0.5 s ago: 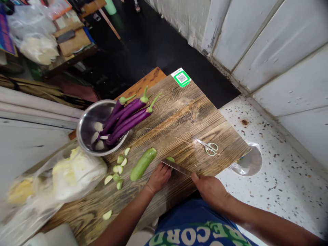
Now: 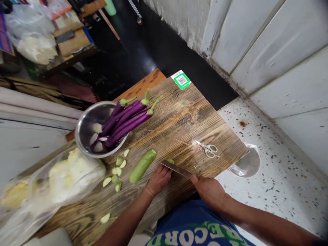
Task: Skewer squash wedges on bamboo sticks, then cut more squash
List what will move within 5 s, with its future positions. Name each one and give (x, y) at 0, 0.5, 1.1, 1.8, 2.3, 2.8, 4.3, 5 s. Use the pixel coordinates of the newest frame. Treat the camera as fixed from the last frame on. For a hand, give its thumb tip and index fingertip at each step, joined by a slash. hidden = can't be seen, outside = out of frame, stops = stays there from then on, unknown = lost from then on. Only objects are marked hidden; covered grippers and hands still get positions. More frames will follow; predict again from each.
steel cleaver: (177, 169) (177, 170) (178, 170) (175, 171) (175, 171) (175, 170) hidden (170, 174)

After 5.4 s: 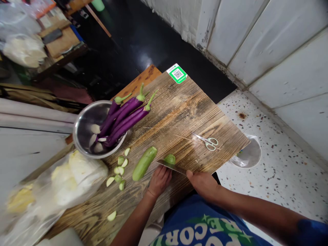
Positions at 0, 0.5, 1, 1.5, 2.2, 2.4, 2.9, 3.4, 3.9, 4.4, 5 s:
steel cleaver: (173, 167) (172, 168) (171, 170) (173, 169) (170, 172) (172, 170) (168, 174) (171, 172) (169, 176) (170, 173) (168, 177)
left hand: (170, 174)/(172, 169) (170, 173)/(172, 169) (170, 174)/(171, 172) (168, 177)/(171, 170) (168, 177)/(170, 172) (168, 177)/(171, 171) (168, 178)/(169, 175) (167, 179)/(170, 173) (167, 181)/(168, 177) (167, 180)/(170, 175) (167, 182)/(168, 180)
right hand: (194, 178)/(191, 177) (194, 179)/(191, 178) (193, 182)/(190, 181) (193, 181)/(190, 179) (192, 182)/(189, 181) (192, 180)/(189, 179) (191, 185)/(188, 184) (191, 182)/(188, 180) (190, 187)/(188, 186) (190, 183)/(188, 181) (189, 189)/(187, 189)

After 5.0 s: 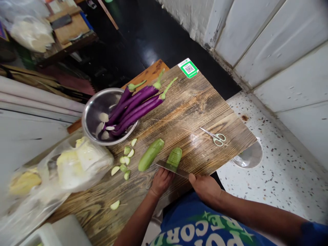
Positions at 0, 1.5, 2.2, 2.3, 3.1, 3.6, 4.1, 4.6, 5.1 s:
steel cleaver: (174, 169) (176, 169) (174, 172) (175, 171) (174, 175) (175, 172) (173, 176) stops
left hand: (172, 175)/(174, 173) (171, 177)/(174, 172) (171, 176)/(173, 175) (171, 176)/(173, 174) (171, 178)/(173, 177) (166, 185)/(172, 177) (167, 184)/(172, 179) (166, 185)/(172, 177) (164, 185)/(171, 178)

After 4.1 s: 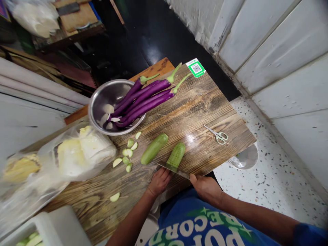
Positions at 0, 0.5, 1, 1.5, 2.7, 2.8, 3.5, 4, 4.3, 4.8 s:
steel cleaver: (175, 170) (176, 169) (176, 169) (174, 173) (173, 174) stops
left hand: (169, 178)/(174, 173) (168, 178)/(173, 172) (166, 179)/(173, 172) (166, 179)/(172, 175) (165, 182)/(170, 175) (165, 182)/(171, 175) (164, 182)/(170, 176) (165, 183)/(171, 174) (164, 183)/(169, 178) (165, 184)/(170, 176)
right hand: (196, 183)/(194, 182) (195, 180)/(192, 178) (195, 180)/(192, 179) (195, 185)/(192, 184) (193, 186)/(192, 184) (193, 184)/(191, 183) (193, 190)/(191, 187) (193, 185)/(190, 183) (192, 189)/(191, 187) (192, 186)/(189, 184)

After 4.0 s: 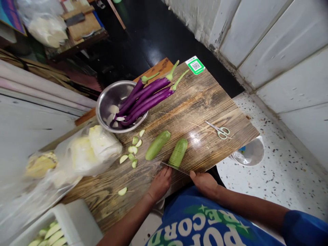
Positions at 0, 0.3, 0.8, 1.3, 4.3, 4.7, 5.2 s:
steel cleaver: (177, 169) (175, 172) (176, 170) hidden (174, 175) (174, 173) (170, 171)
left hand: (169, 178)/(175, 169) (168, 178)/(173, 173) (169, 179)/(173, 171) (168, 179)/(173, 173) (168, 183)/(173, 177) stops

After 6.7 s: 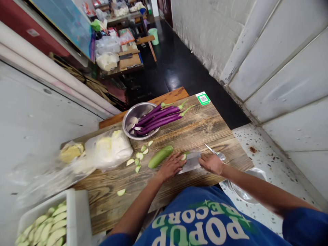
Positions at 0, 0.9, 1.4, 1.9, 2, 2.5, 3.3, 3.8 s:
steel cleaver: (190, 163) (193, 176) (192, 158) (197, 174) (197, 178) (200, 163) (194, 174) (195, 174)
green squash half: (180, 161) (184, 159) (182, 152) (178, 153) stops
green squash half: (160, 156) (160, 156) (160, 156) (162, 152) (163, 151) (179, 173) (183, 176) (184, 177)
left hand: (181, 169)/(186, 161) (180, 171)/(185, 164) (177, 161)/(184, 156) (163, 156)/(163, 145) (163, 156)/(162, 143) (179, 181)/(179, 167) (187, 177)/(188, 173) (187, 178)/(190, 173)
right hand: (201, 162)/(201, 162) (210, 173)/(208, 171) (203, 155)/(201, 151) (215, 173)/(213, 172) (216, 178)/(214, 178) (212, 175)/(211, 174) (214, 194)/(209, 187) (215, 195)/(210, 189)

